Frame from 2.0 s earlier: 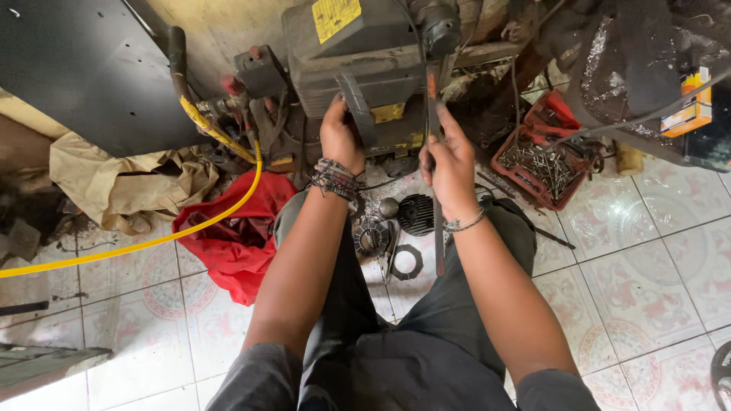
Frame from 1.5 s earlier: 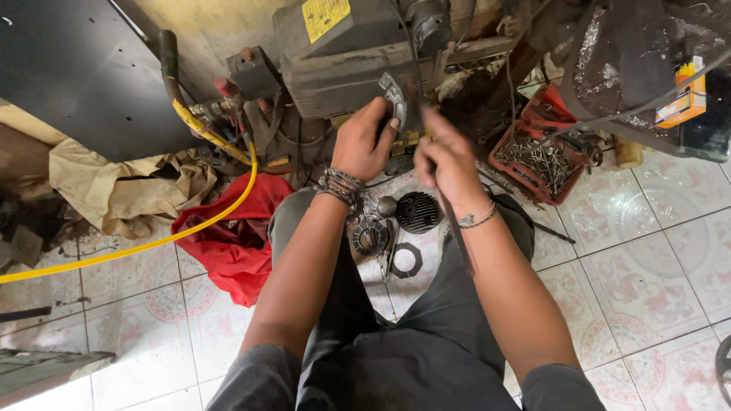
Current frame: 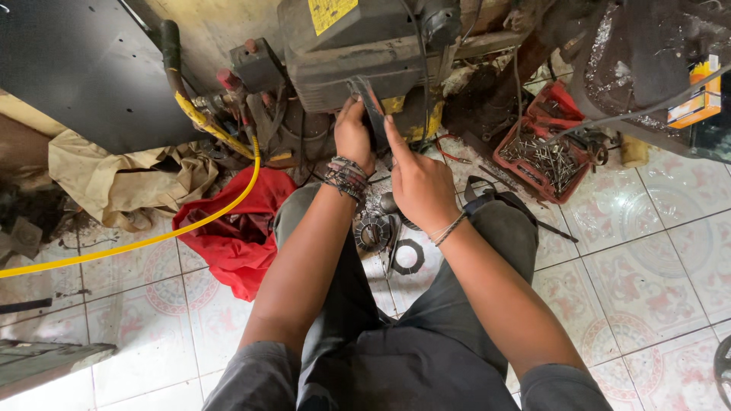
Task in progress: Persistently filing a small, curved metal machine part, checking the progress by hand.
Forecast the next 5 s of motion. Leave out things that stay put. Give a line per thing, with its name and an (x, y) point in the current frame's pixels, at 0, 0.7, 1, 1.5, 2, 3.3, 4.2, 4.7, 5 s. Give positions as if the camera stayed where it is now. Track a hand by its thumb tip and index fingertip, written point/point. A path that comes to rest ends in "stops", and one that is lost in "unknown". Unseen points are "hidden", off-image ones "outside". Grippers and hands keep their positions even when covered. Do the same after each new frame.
curved metal brake shoe: (369, 111) (372, 109) (373, 111) (368, 110) (366, 107) (360, 106) stops
left hand: (364, 102)/(369, 98) (364, 101)/(364, 97) (367, 98)/(367, 93) (359, 100)/(362, 98) (356, 94)/(361, 92) (351, 99)/(363, 100) (352, 100)/(361, 91) (346, 99)/(363, 97) (352, 103)/(364, 98)
right hand: (402, 162)/(386, 119) (406, 164)/(391, 117) (406, 164)/(390, 118) (401, 166)/(386, 118) (401, 164)/(385, 118) (399, 164)/(380, 121) (396, 164)/(376, 121) (392, 165)/(371, 121) (394, 160)/(376, 116)

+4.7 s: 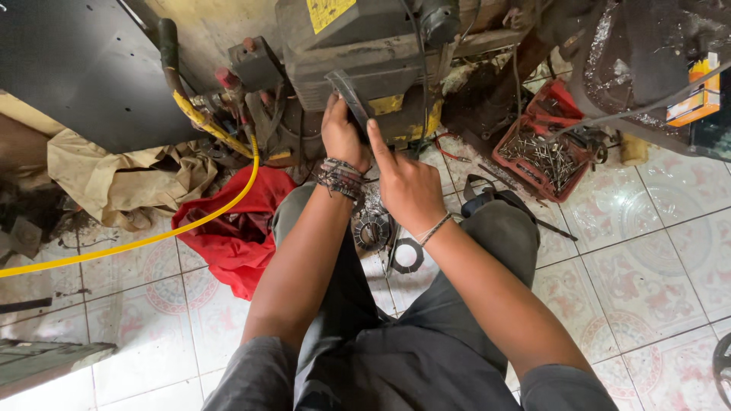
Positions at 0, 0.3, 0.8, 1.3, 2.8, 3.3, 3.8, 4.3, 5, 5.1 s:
curved metal brake shoe: (351, 102) (355, 101) (351, 104) (355, 102) (363, 101) (373, 101) (362, 100) stops
long flat metal file blade: (369, 124) (371, 120) (369, 128) (371, 124) (377, 118) (385, 110) (381, 125) (385, 118) stops
left hand: (345, 98)/(361, 96) (351, 102)/(363, 97) (356, 105)/(360, 98) (364, 106)/(361, 98) (359, 96)/(365, 91) (370, 99)/(373, 95) (358, 97)/(362, 92) (366, 96)/(369, 90) (359, 97)/(366, 94) (360, 96)/(363, 90)
right hand: (390, 164)/(369, 120) (392, 159)/(374, 115) (391, 167)/(372, 124) (392, 162)/(372, 119) (395, 155)/(379, 110) (403, 153)/(386, 107) (401, 163)/(382, 118) (402, 157)/(386, 113) stops

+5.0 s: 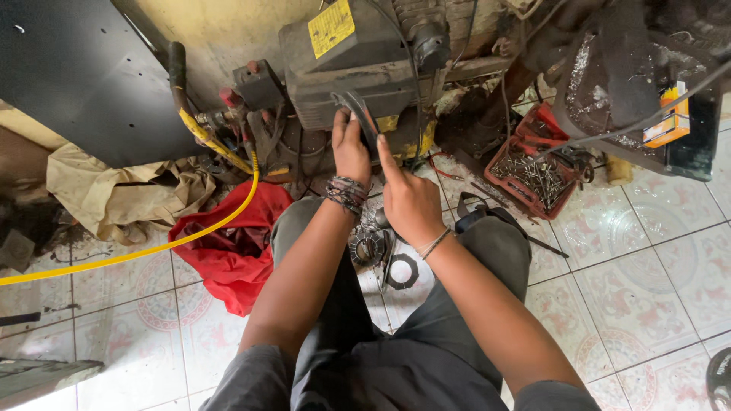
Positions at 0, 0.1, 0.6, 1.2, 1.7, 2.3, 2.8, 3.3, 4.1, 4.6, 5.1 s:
curved metal brake shoe: (360, 120) (363, 120) (372, 120) (368, 122) (363, 122) (384, 123) (382, 124) (377, 122) (383, 119) (394, 123) (392, 124)
long flat metal file blade: (378, 140) (379, 136) (384, 124) (383, 133) (381, 139) (397, 117) (395, 124) (393, 131) (400, 127) (408, 120) (406, 120)
left hand: (356, 117)/(363, 114) (357, 116)/(360, 110) (372, 119)/(376, 118) (364, 120)/(369, 114) (357, 117)/(361, 112) (388, 130)/(390, 122) (381, 127)/(386, 121) (379, 124)/(376, 110) (385, 130)/(386, 123) (401, 137)/(400, 128) (400, 135)/(399, 127)
right hand: (395, 178)/(379, 136) (395, 173)/(380, 131) (398, 165)/(386, 122) (400, 172)/(386, 130) (396, 175)/(383, 135) (407, 158)/(398, 114) (408, 167)/(396, 124) (405, 171)/(395, 129) (411, 166)/(401, 125) (417, 155)/(409, 111) (415, 157)/(406, 112)

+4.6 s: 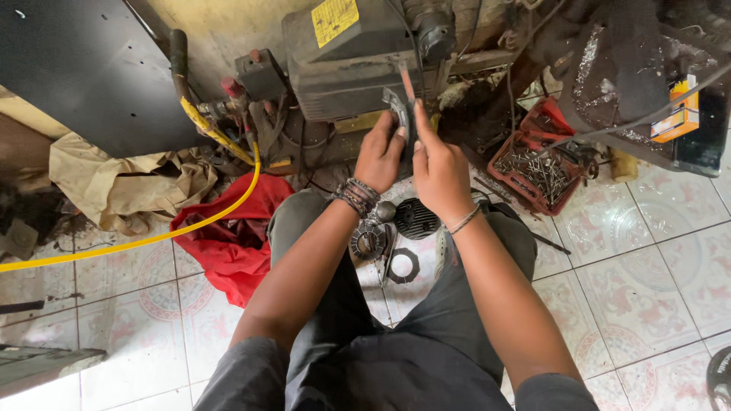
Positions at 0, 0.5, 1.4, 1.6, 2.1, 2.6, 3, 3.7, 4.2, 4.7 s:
curved metal brake shoe: (400, 114) (398, 115) (377, 108) (391, 113) (382, 111) (370, 110) (360, 110) (356, 112) (348, 110) (343, 110)
long flat metal file blade: (415, 111) (413, 111) (399, 125) (407, 112) (400, 121) (387, 129) (380, 131) (375, 137) (371, 141) (378, 137)
left hand: (407, 129)/(406, 119) (405, 126)/(405, 118) (378, 113)/(380, 106) (395, 121)/(392, 110) (383, 113)/(384, 105) (367, 106)/(373, 103) (356, 104)/(359, 101) (350, 106)/(355, 103) (355, 100)/(361, 101) (337, 102)/(349, 93)
right hand: (423, 146)/(416, 102) (420, 148)/(412, 102) (414, 161)/(400, 123) (415, 149)/(408, 107) (411, 164)/(400, 118) (403, 170)/(387, 126) (397, 170)/(382, 126) (394, 172)/(378, 132) (391, 175)/(372, 136) (394, 173)/(380, 133)

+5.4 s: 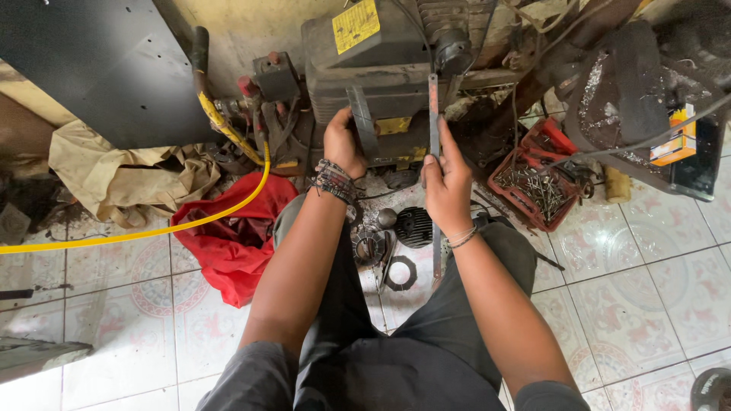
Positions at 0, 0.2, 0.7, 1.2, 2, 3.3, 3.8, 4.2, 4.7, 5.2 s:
curved metal brake shoe: (363, 121) (367, 120) (372, 122) (382, 111) (424, 132) (373, 127) (379, 129) (379, 128) (373, 130) (371, 128)
long flat metal file blade: (435, 166) (435, 166) (432, 164) (440, 162) (459, 179) (406, 142) (401, 141) (405, 139) (392, 144) (392, 144)
left hand: (354, 109)/(366, 117) (360, 111)/(369, 118) (368, 114)/(374, 113) (380, 115)/(385, 116) (417, 149)/(409, 144) (363, 116)/(373, 115) (371, 115)/(379, 118) (371, 112)/(385, 119) (366, 117)/(379, 127) (358, 110)/(369, 112)
right hand: (434, 159)/(442, 123) (433, 159)/(441, 123) (432, 161)/(437, 124) (436, 156)/(446, 119) (456, 153)/(458, 116) (414, 171)/(407, 133) (411, 175)/(401, 137) (415, 173)/(406, 133) (407, 185)/(392, 140) (407, 187)/(394, 141)

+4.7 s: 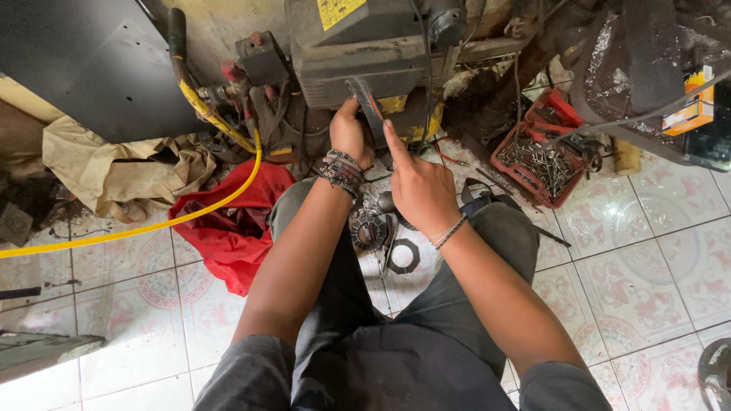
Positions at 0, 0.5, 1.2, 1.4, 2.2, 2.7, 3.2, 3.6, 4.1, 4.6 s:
curved metal brake shoe: (367, 111) (365, 108) (372, 111) (364, 106) (366, 105) (365, 106) (354, 106) (352, 108) (360, 108) (361, 109)
long flat metal file blade: (384, 126) (384, 125) (387, 120) (382, 128) (379, 121) (378, 117) (370, 130) (368, 133) (373, 123) (375, 123)
left hand: (359, 97)/(373, 107) (350, 90)/(362, 92) (372, 106)/(377, 101) (360, 101)/(371, 99) (362, 103)/(377, 102) (367, 105)/(374, 109) (352, 110)/(365, 111) (357, 106)/(367, 109) (362, 115)/(371, 116) (360, 112)/(370, 116)
right hand: (402, 168)/(384, 122) (402, 171)/(386, 123) (401, 166)/(388, 117) (398, 172)/(382, 124) (397, 164)/(382, 116) (393, 162)/(378, 115) (389, 173)/(370, 128) (387, 174)/(368, 130) (390, 163)/(374, 118) (391, 165)/(376, 120)

